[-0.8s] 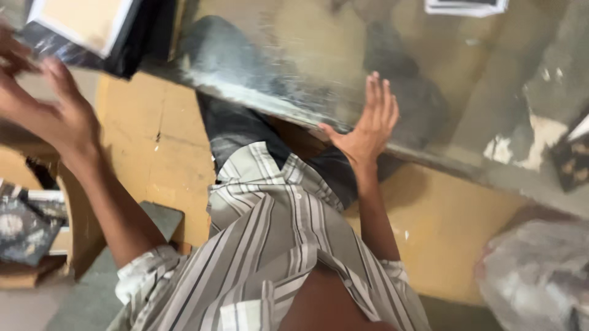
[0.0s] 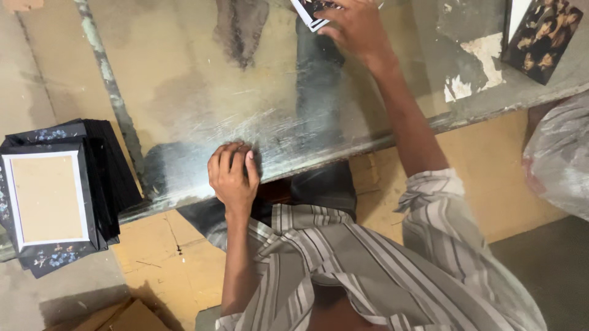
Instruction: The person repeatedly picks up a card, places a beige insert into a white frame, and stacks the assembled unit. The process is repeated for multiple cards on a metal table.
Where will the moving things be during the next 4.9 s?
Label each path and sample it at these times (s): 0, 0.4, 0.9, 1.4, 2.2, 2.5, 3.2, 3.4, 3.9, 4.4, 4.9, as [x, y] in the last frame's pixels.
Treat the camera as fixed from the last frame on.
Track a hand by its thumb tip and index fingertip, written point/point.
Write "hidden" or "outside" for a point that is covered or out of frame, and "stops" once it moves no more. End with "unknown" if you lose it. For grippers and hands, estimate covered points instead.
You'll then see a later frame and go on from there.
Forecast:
beige card with white and black paper border: [322, 7] [319, 9] outside [307, 68] [276, 190] [269, 157] [264, 135] [265, 136] [264, 130] [273, 143] [275, 139]
left hand: [247, 152]/[245, 147] [248, 150]/[247, 150] [247, 150]/[246, 150] [242, 152]/[241, 152] [267, 179]/[289, 160] [238, 151]/[255, 131] [248, 128]/[253, 114] [248, 132]/[253, 120] [217, 140]/[180, 113] [248, 122]/[231, 116] [257, 130]/[237, 134]
right hand: [319, 33]/[318, 15] [323, 22]/[323, 15] outside unknown

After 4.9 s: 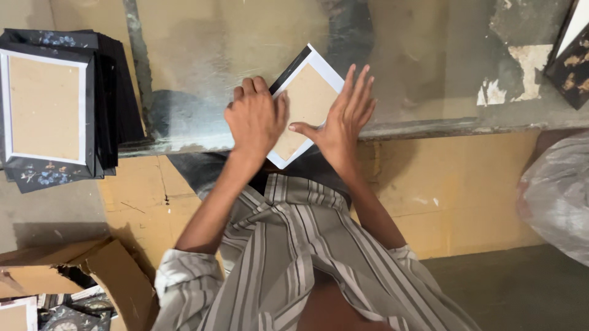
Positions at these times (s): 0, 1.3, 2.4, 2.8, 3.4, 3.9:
beige card with white and black paper border: [301, 106] [304, 78] [323, 90] [312, 106] [315, 111] [316, 113]
left hand: [284, 92]/[261, 92] [279, 66]/[288, 42] [303, 95]/[273, 108] [281, 62]/[299, 70] [281, 61]/[302, 73] [283, 63]/[298, 81]
right hand: [286, 127]/[357, 69] [327, 66]/[315, 48] [337, 119]/[398, 73] [357, 76]/[340, 79] [348, 64]/[336, 63] [327, 83]/[331, 65]

